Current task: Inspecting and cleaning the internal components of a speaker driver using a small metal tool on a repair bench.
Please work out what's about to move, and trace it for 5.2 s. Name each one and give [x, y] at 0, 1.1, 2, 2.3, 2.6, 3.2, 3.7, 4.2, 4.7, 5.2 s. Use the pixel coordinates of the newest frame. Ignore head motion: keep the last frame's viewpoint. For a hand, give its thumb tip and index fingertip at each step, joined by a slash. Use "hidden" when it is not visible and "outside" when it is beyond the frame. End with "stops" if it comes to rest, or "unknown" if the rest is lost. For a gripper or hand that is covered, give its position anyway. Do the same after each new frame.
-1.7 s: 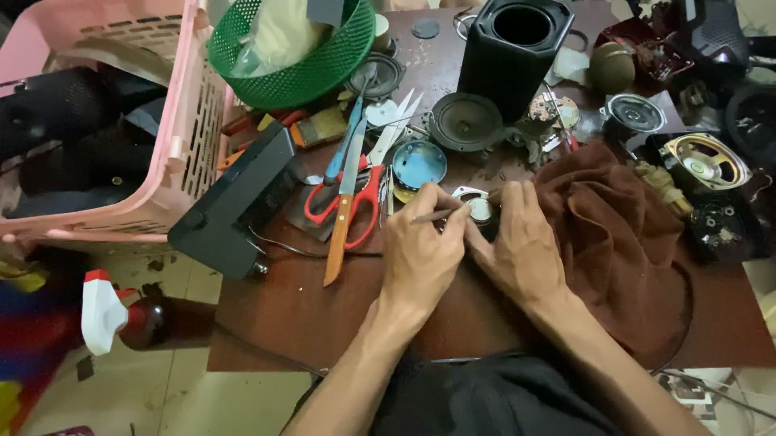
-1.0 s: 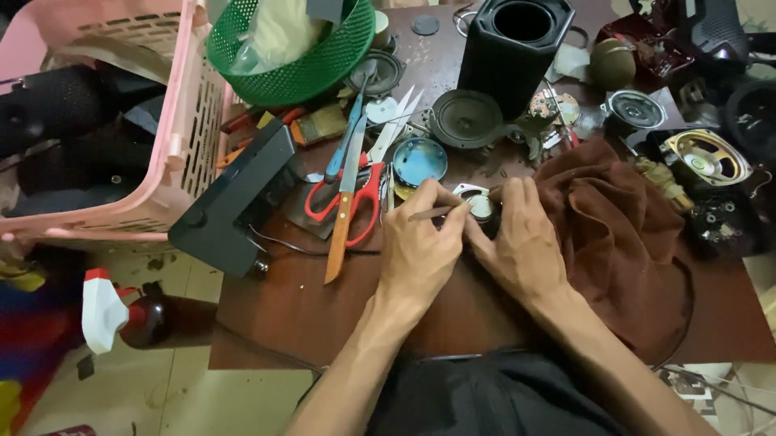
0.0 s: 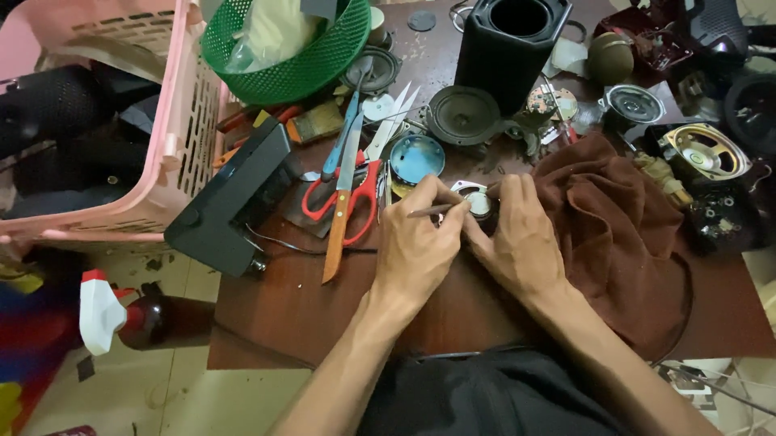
small speaker driver with brass-coloured frame: [477, 203] [470, 210] [486, 196] [490, 207] [490, 207] [486, 208] [488, 207] [485, 209] [486, 208] [526, 188]
metal tweezers: [434, 210] [396, 218] [412, 231] [437, 266] [437, 266] [437, 266] [437, 266] [437, 266] [437, 266] [397, 262]
small flat metal blade: hidden hidden hidden hidden hidden [412, 211] [419, 234] [421, 242] [424, 248] [474, 245]
left hand: [466, 205]/[462, 207] [427, 203]/[419, 208] [429, 254]/[410, 250] [425, 226]/[400, 202] [434, 234]/[399, 202] [413, 227]/[408, 207] [418, 243]/[403, 227] [419, 250]/[401, 233] [416, 239]/[397, 231] [478, 255]/[484, 236]
right hand: [465, 212]/[494, 198] [468, 218]/[482, 192] [479, 203]/[508, 178] [470, 210]/[518, 196] [471, 209]/[517, 197] [469, 209]/[512, 197] [469, 209]/[515, 197] [469, 211]/[512, 198] [469, 211]/[512, 197] [521, 180]/[563, 185]

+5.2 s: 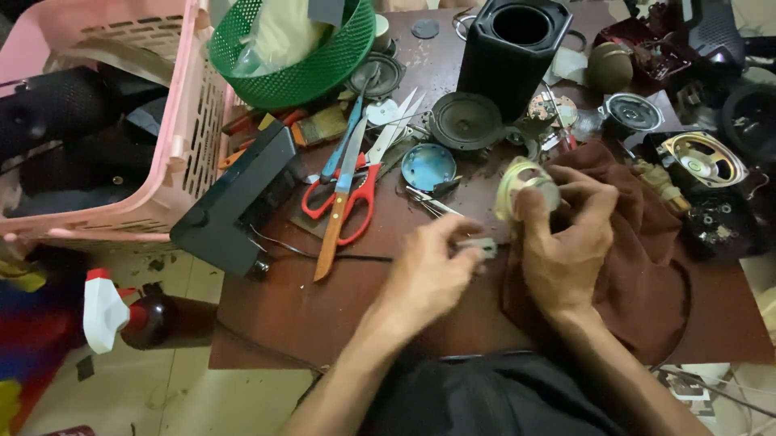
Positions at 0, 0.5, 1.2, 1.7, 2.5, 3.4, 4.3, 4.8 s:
small speaker driver with brass-coloured frame: [529, 193] [510, 202] [462, 220] stops
metal tweezers: [402, 264] [365, 260] [363, 246] stops
small flat metal blade: [477, 248] [462, 228] [442, 200] [448, 208] [449, 210] [450, 207] [440, 211] [438, 203]
left hand: [481, 258]/[487, 239] [442, 229]/[444, 219] [445, 207]/[446, 205] [458, 222]/[453, 220] [452, 218]/[450, 218] [454, 220]/[452, 221] [445, 223]/[445, 225] [445, 212]/[445, 211]
right hand: [524, 185]/[566, 190] [496, 196]/[543, 195] [460, 235]/[463, 194] [462, 231]/[463, 194] [461, 229]/[469, 193] [462, 230]/[469, 197] [463, 231]/[463, 203] [459, 236]/[475, 207]

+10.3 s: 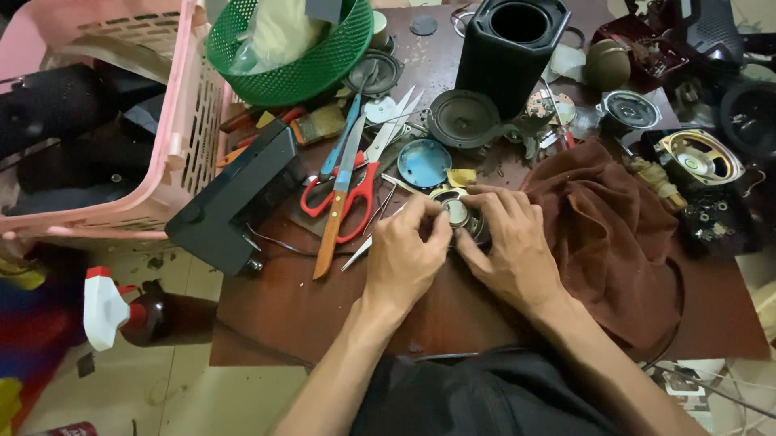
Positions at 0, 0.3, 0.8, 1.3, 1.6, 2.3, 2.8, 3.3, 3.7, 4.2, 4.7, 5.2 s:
small speaker driver with brass-coloured frame: [457, 214] [457, 214] [461, 213] [463, 214] [467, 215] [469, 215] [470, 216] [471, 215] [474, 214] [472, 216] [461, 215] [464, 213]
left hand: [445, 219]/[445, 219] [450, 223]/[449, 224] [457, 217]/[456, 220] [457, 214]/[454, 218] [454, 208]/[450, 210] [456, 208]/[448, 210] [455, 205]/[449, 206] [458, 203]/[452, 204] [462, 210]/[452, 210] [462, 211]/[452, 209] [451, 200]/[447, 198] [445, 213]/[451, 205]
right hand: [459, 232]/[464, 204] [459, 232]/[464, 203] [461, 237]/[465, 206] [459, 236]/[464, 206] [458, 234]/[464, 207] [459, 232]/[466, 207] [460, 233]/[467, 209] [461, 233]/[468, 210] [464, 230]/[470, 207] [461, 230]/[469, 210] [457, 232]/[470, 196] [485, 218]/[477, 181]

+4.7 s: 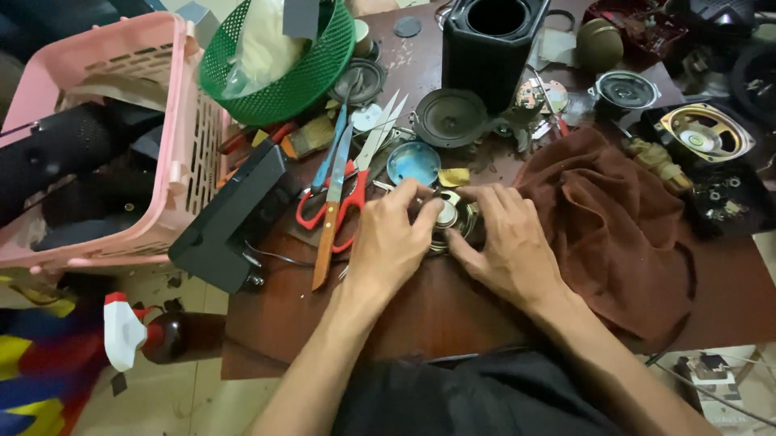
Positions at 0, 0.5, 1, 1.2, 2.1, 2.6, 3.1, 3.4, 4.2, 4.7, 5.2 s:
small flat metal blade: [430, 199] [426, 205] [430, 195] [432, 206] [436, 219] [434, 217] [435, 214] [433, 212] [436, 218] [434, 213] [429, 209]
left hand: [437, 203]/[434, 201] [431, 217]/[438, 208] [433, 205]/[437, 207] [433, 214]/[435, 214] [436, 225]/[436, 227] [433, 220]/[431, 223] [432, 219]/[430, 222] [430, 217]/[430, 219] [434, 224]/[432, 225] [434, 219]/[432, 221] [429, 214]/[426, 217]
right hand: [449, 234]/[459, 197] [475, 218]/[463, 181] [453, 220]/[450, 188] [449, 235]/[442, 195] stops

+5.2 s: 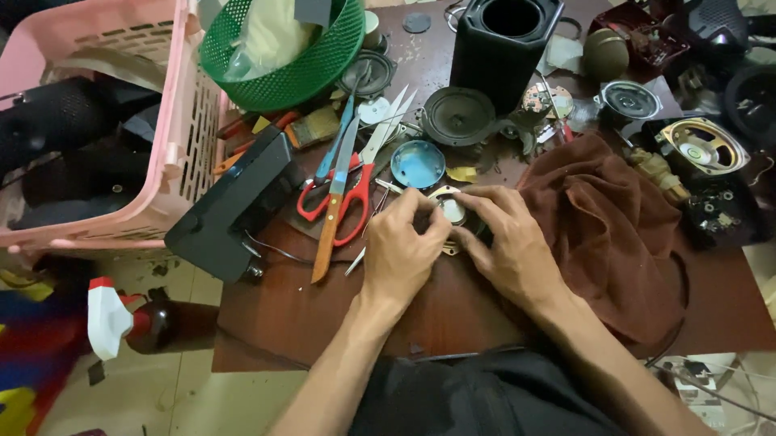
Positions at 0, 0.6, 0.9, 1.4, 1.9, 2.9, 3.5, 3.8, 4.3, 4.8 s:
small speaker driver with brass-coloured frame: [453, 216] [456, 213] [458, 212] [457, 211] [456, 212] [457, 213] [457, 212] [457, 212] [457, 212] [461, 200]
small flat metal blade: [438, 206] [442, 208] [440, 205] [444, 208] [432, 205] [438, 203] [442, 212] [443, 212] [439, 205] [422, 190]
left hand: [438, 211]/[434, 214] [442, 216]/[438, 218] [441, 212]/[439, 214] [445, 215]/[443, 217] [446, 208]/[438, 199] [438, 210]/[438, 212] [443, 221]/[440, 221] [448, 221]/[444, 223] [440, 211]/[440, 214] [426, 197]/[424, 200]
right hand: [455, 229]/[453, 195] [457, 227]/[460, 194] [455, 224]/[463, 196] [454, 227]/[462, 195] [452, 227]/[457, 187] [456, 228]/[457, 196] [456, 228]/[459, 195] [456, 227]/[457, 194] [450, 230]/[456, 194] [462, 214]/[471, 180]

